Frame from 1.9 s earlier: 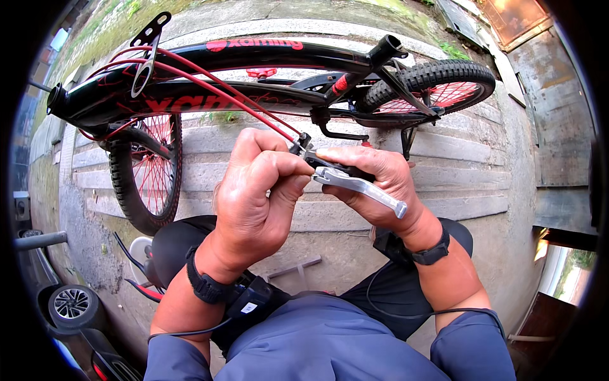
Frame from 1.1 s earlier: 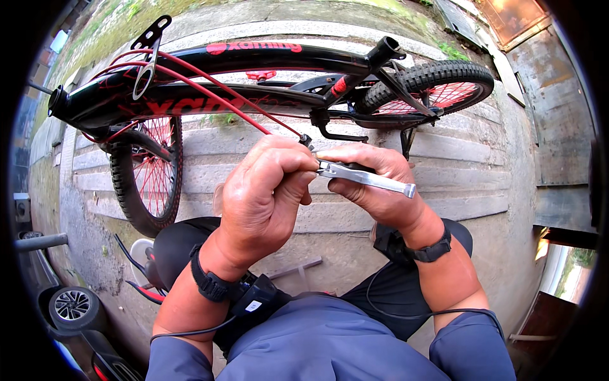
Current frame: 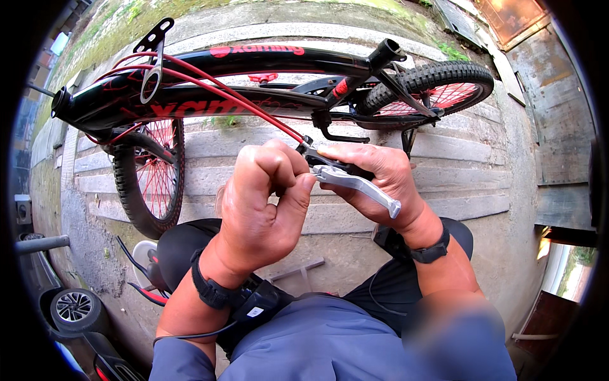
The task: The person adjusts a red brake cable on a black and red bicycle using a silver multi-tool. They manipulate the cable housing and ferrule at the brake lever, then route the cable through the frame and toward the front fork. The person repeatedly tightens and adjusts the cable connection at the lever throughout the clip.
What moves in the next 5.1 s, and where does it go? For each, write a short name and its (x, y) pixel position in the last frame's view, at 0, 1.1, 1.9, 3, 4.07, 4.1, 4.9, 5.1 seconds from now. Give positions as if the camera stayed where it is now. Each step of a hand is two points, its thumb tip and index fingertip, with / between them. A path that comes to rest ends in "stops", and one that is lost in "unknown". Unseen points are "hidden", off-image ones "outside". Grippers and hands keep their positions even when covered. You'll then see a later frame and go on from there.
silver and black brake lever: (346, 177) (337, 176) (341, 170) (334, 194) (339, 192) (340, 192) (349, 198) (348, 199)
red brake cable: (219, 93) (219, 87) (225, 72) (218, 97) (209, 93) (209, 93) (215, 92) (215, 90)
left hand: (308, 178)/(286, 174) (288, 160)/(280, 127) (321, 195)/(331, 184) (306, 158)/(318, 161) (279, 142)/(291, 148) (279, 142)/(291, 147) (324, 182)/(331, 173) (329, 191)/(334, 179)
right hand: (324, 186)/(323, 151) (334, 184)/(328, 152) (352, 178)/(338, 130) (336, 206)/(322, 177) (344, 224)/(318, 181) (344, 223)/(318, 181) (344, 222)/(335, 191) (347, 223)/(336, 191)

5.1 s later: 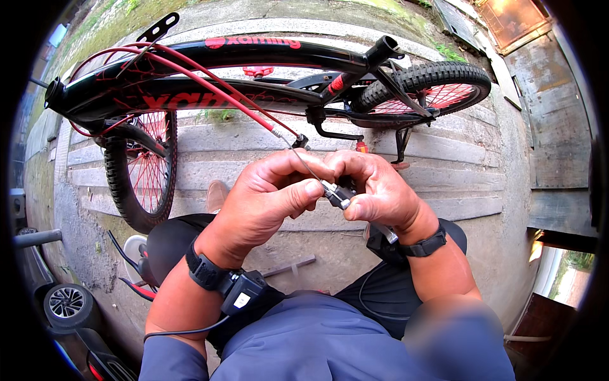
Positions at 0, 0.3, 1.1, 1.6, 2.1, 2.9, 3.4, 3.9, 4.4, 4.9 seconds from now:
silver and black brake lever: (341, 196) (340, 197) (344, 196) (344, 198) (348, 199) (344, 198) (345, 196) (346, 199) (348, 202) (346, 214)
left hand: (322, 188)/(326, 176) (309, 171)/(316, 173) (313, 165)/(315, 176) (315, 175)/(319, 177) (326, 192)/(336, 180) (322, 190)/(329, 183) (328, 197)/(338, 181) (333, 202)/(338, 186) (305, 163)/(320, 162) (288, 136)/(302, 133)
right hand: (339, 220)/(329, 187) (341, 218)/(330, 192) (339, 197)/(327, 186) (349, 203)/(326, 186) (355, 207)/(328, 189) (357, 208)/(328, 191) (354, 207)/(326, 173) (354, 209)/(327, 177) (338, 202)/(334, 199) (330, 193)/(331, 212)

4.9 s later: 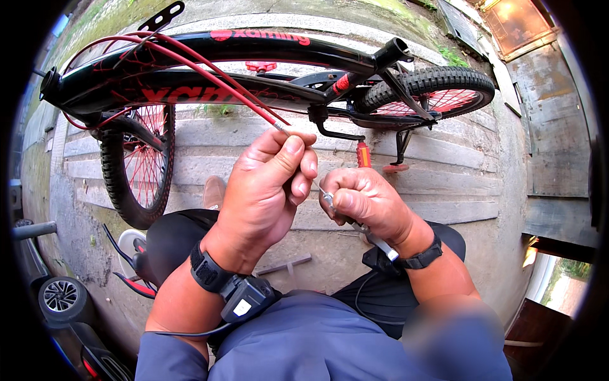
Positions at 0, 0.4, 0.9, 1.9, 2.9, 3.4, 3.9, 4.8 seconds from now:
silver and black brake lever: (350, 217) (347, 210) (340, 204) (336, 189) (322, 209) (341, 186) (345, 176) (343, 169)
red brake cable: (209, 77) (212, 77) (212, 83) (208, 76) (133, 56) (176, 55) (192, 61) (189, 59)
left hand: (294, 135)/(308, 133) (291, 141)/(309, 136) (293, 147)/(311, 146) (290, 137)/(306, 135) (157, 73)/(172, 63) (239, 100)/(257, 93) (255, 107)/(278, 101) (271, 120)/(284, 111)
right hand: (336, 196)/(334, 214) (341, 209)/(323, 216) (339, 203)/(314, 194) (333, 194)/(326, 192) (331, 215)/(332, 224) (335, 191)/(332, 187) (309, 183)/(310, 157) (310, 172)/(319, 161)

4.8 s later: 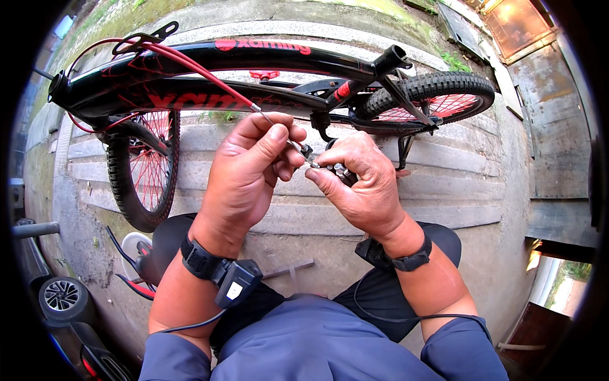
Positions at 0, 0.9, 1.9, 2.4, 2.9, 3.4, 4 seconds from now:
silver and black brake lever: (344, 173) (353, 178) (332, 206) (339, 190) (339, 183) (327, 181) (331, 179)
red brake cable: (195, 67) (200, 66) (186, 64) (186, 54) (195, 47) (110, 37) (109, 33)
left hand: (274, 126)/(287, 117) (316, 166)/(320, 155) (312, 146)/(306, 149) (294, 134)/(298, 124) (287, 131)/(289, 122) (101, 45)/(100, 30) (105, 37)/(106, 34)
right hand: (312, 177)/(321, 166) (327, 175)/(325, 159) (331, 164)/(316, 162) (340, 148)/(317, 149) (342, 142)/(318, 147) (316, 160)/(304, 166) (315, 159)/(304, 161)

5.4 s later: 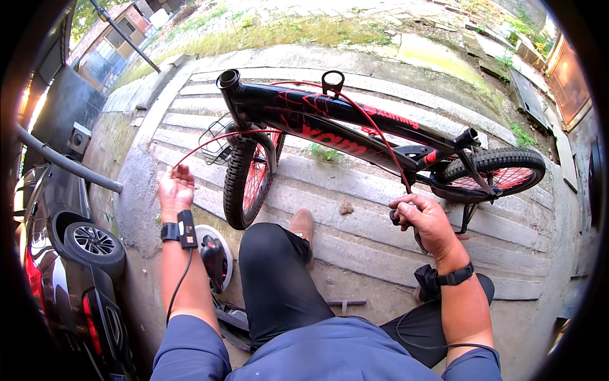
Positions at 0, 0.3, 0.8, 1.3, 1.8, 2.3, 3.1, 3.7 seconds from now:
silver and black brake lever: hidden (406, 216) (413, 222) (422, 220) (416, 208) (417, 207) (181, 192) (224, 285)
red brake cable: (219, 137) (233, 134) stops
red brake cable: (369, 119) (369, 119) (369, 119) (369, 119) (369, 119) (369, 119) (369, 119) (412, 115)
left hand: (167, 166)/(176, 165) (191, 158)/(197, 157) (394, 199)/(392, 189) (403, 205)/(409, 212) (393, 192)/(401, 198) (400, 199)/(405, 199) (165, 204)/(181, 203) (218, 284)/(230, 282)

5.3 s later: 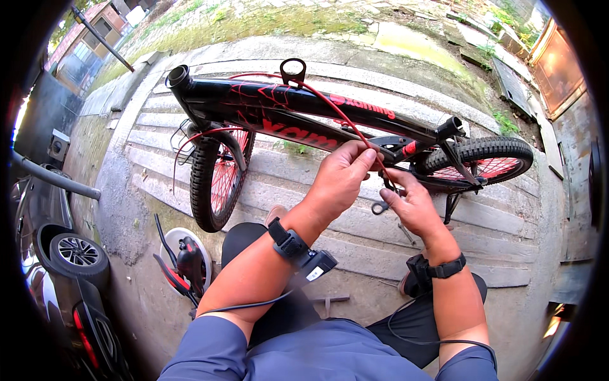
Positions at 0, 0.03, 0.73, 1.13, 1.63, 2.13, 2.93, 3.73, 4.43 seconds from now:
black brake lever with ring clamp: (385, 199) (388, 205) (396, 236) (397, 235) (394, 235) (391, 234) stops
black headset ring: (178, 78) (178, 78) (178, 78) (178, 78) (178, 78) (181, 77) (160, 66) (174, 69) (184, 78)
left hand: (370, 150)/(378, 152) (372, 151)/(380, 154) (366, 141)/(374, 146) (350, 130)/(357, 133) (190, 71)/(165, 72) (203, 69)/(183, 67) (155, 72)/(161, 63) (184, 68)/(178, 56) (204, 72)/(185, 70)
right hand: (385, 192)/(388, 172) (383, 194)/(385, 176) (398, 214)/(394, 219) (399, 215)/(395, 217) (397, 214)/(393, 215) (394, 216)/(392, 216) stops

